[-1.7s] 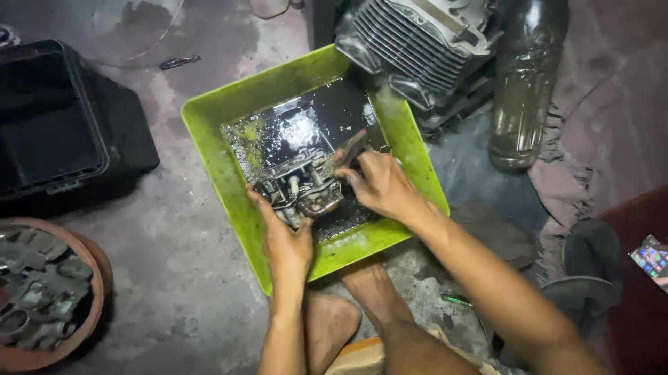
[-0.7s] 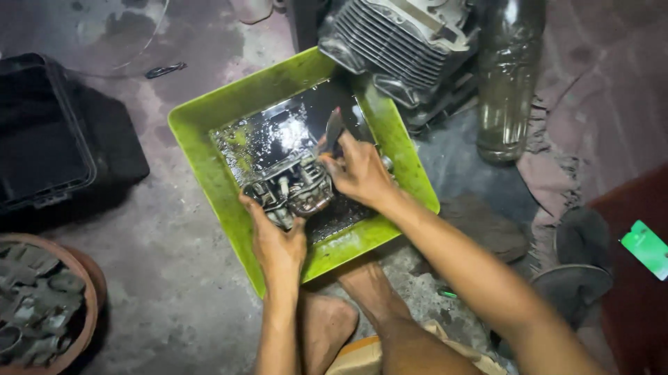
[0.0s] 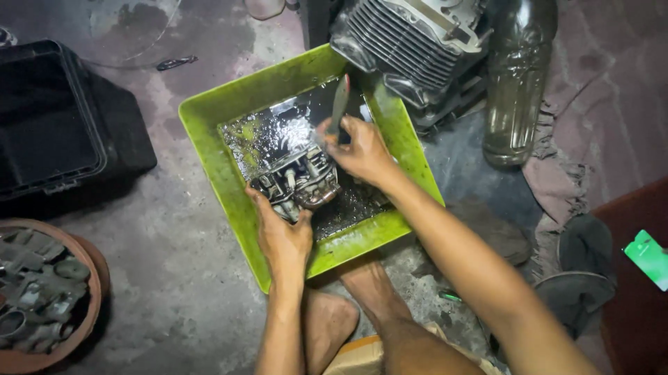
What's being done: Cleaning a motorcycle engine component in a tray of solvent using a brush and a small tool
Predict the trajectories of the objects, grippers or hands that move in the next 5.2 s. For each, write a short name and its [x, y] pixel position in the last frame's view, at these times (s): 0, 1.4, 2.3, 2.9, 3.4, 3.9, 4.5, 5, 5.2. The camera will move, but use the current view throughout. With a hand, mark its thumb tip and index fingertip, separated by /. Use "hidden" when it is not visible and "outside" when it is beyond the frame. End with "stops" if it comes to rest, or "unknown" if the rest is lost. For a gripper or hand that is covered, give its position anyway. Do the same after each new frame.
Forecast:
small metal cylinder head: [295, 183] [297, 181] [296, 180] [295, 177] [293, 183] [284, 174] [280, 169] [277, 183] [279, 185]
green-handled screwdriver: hidden hidden hidden hidden hidden hidden [351, 165] [332, 181] [329, 178]
left hand: [306, 214]/[247, 188] [307, 211]/[248, 188] [307, 211]/[250, 185] [307, 210]/[249, 184] [303, 213]/[248, 182] [317, 207]/[237, 198] [324, 189]/[241, 183] [321, 205]/[235, 198] [323, 208]/[236, 196]
right hand: [326, 146]/[327, 134] [325, 149]/[335, 146] [320, 147]/[327, 142] [329, 127]/[337, 130] [335, 130]/[338, 110] [334, 170]/[335, 170] [353, 178]/[352, 155] [347, 203]/[337, 195] [341, 203]/[331, 199]

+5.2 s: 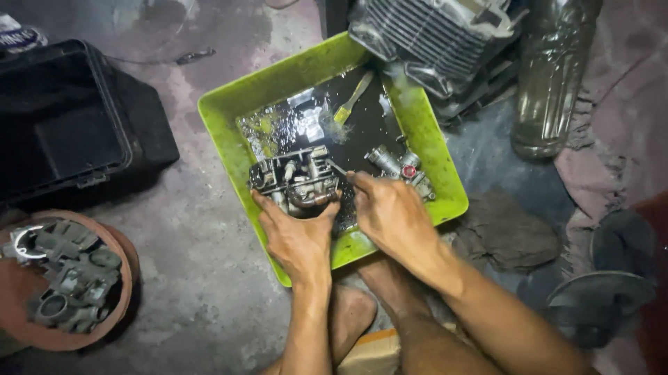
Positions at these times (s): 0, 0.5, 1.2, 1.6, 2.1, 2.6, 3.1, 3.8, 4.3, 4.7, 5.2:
small metal cylinder head: [295, 180] [298, 183] [300, 186] [296, 183] [300, 186] [299, 182] [301, 181] [320, 190] stops
paintbrush with yellow band: [350, 103] [350, 103] [350, 103] [350, 103] [350, 103] [350, 103] [350, 103] [350, 103] [345, 106] [351, 137] [374, 188]
green-handled screwdriver: [345, 174] [342, 179] [343, 185] [342, 181] [372, 172] [374, 166] [370, 161] [360, 187] [354, 205] stops
left hand: [339, 204]/[253, 191] [336, 214]/[259, 198] [339, 217]/[259, 201] [336, 211]/[256, 200] [336, 215]/[258, 200] [331, 209]/[254, 186] [337, 201]/[258, 177] [317, 237]/[305, 165] [330, 235]/[299, 164] stops
right hand: [357, 199]/[348, 196] [352, 207]/[345, 191] [355, 206]/[346, 193] [360, 199]/[351, 190] [375, 178]/[372, 174] [380, 182]/[377, 167] [383, 163]/[383, 157] [381, 189]/[386, 192] [329, 114]/[351, 118] [359, 137]/[344, 137] [358, 190]/[351, 177]

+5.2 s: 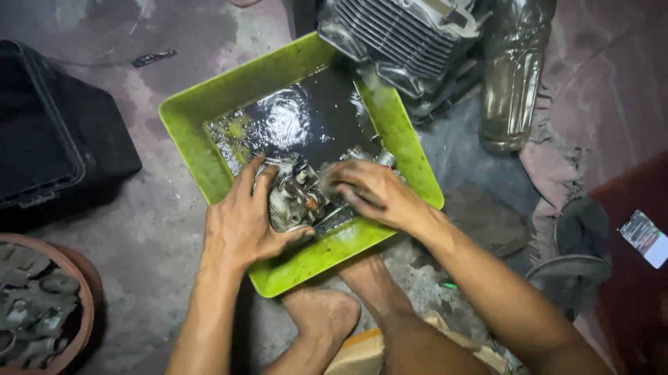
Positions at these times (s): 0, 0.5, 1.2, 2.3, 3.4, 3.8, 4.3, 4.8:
small metal cylinder head: [295, 194] [295, 195] [296, 194] [302, 205] [302, 207] stops
paintbrush with yellow band: [355, 191] [350, 207] [358, 183] [308, 173] [296, 163] [296, 155] [299, 166] [313, 156]
left hand: [313, 235]/[275, 167] [314, 232]/[274, 167] [316, 230]/[277, 170] [314, 243]/[288, 178] [314, 246]/[291, 180] [315, 246]/[293, 182] stops
right hand: [338, 192]/[331, 179] [335, 202]/[326, 197] [349, 183]/[354, 179] [325, 188]/[321, 183] [312, 194]/[321, 182] [311, 191]/[319, 178] [311, 184]/[316, 191] [316, 193]/[323, 180]

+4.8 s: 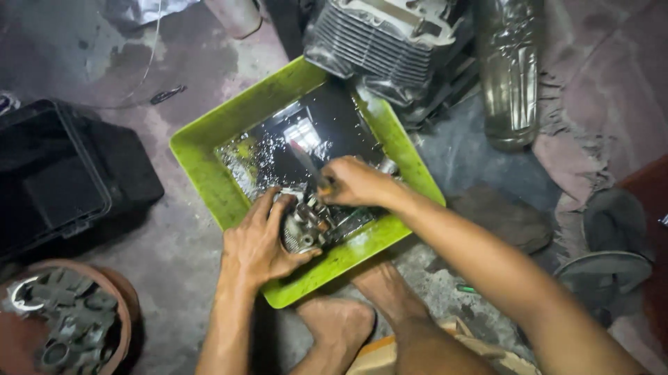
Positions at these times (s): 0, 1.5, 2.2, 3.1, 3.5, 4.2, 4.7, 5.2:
small metal cylinder head: [305, 223] [311, 222] [311, 222] [289, 197] [288, 202] [292, 214] [297, 203] [304, 210]
paintbrush with yellow band: [311, 169] [325, 186] [327, 193] [324, 131] [332, 151] [336, 160] [347, 193] [367, 161]
left hand: [318, 259]/[293, 199] [322, 261]/[300, 202] [321, 263]/[299, 202] [312, 213]/[258, 178] [325, 219]/[260, 209] [298, 263]/[265, 232] [266, 217]/[251, 201] [242, 213]/[262, 186]
right hand: [320, 203]/[327, 190] [312, 203]/[306, 189] [345, 189]/[307, 192] [335, 145]/[322, 126] [312, 161]/[314, 169] [315, 176]/[309, 177] [310, 202]/[314, 182] [333, 177]/[339, 178]

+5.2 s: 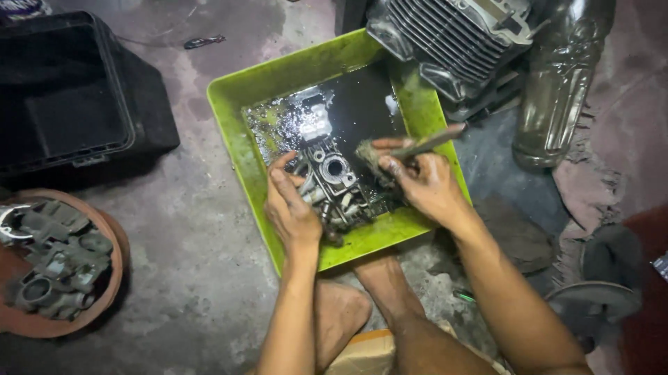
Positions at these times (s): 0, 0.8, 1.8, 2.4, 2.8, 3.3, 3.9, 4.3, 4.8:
paintbrush with yellow band: [409, 149] [346, 171] [347, 172] [361, 152] [350, 161] [350, 167] [339, 160] [326, 163] [331, 162]
left hand: [272, 178]/[292, 156] [281, 162]/[320, 165] [289, 165]/[321, 172] [287, 169]/[323, 171] [281, 169]/[316, 170] [279, 172]/[312, 169] [274, 169]/[309, 172] [269, 173]/[298, 178] [268, 175]/[305, 169]
right hand: [372, 158]/[375, 161] [353, 185]/[348, 185] [337, 189]/[342, 182] [348, 183]/[350, 178] [336, 168]/[340, 166] [325, 169]/[328, 162] [318, 163]/[317, 160] [312, 173]/[310, 162] [326, 186]/[334, 174]

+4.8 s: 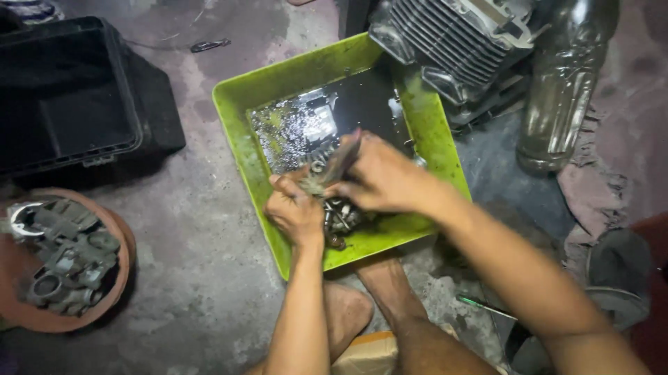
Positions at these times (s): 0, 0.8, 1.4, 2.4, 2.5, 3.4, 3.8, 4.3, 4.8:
small metal cylinder head: [334, 200] [332, 174] [323, 166] [325, 178] [324, 176] [327, 176] [327, 176] [326, 176] [332, 175]
paintbrush with yellow band: [336, 167] [364, 105] stops
green-handled screwdriver: hidden [357, 222] hidden [358, 181] [358, 180] [360, 185] [364, 181] [371, 170] [365, 181]
left hand: [275, 178]/[311, 173] [329, 127]/[288, 141] [350, 187]/[323, 137] [354, 192]/[314, 155] [355, 187]/[312, 154] [352, 189]/[309, 151] [352, 188]/[310, 154] [355, 183]/[315, 157] [360, 185]/[317, 154]
right hand: [331, 190]/[339, 179] [379, 210]/[372, 209] [434, 218]/[437, 208] [377, 210]/[372, 205] [374, 222]/[368, 200] [377, 208]/[384, 215] [389, 222]/[374, 192] [408, 191]/[393, 180] [391, 193]/[380, 197]

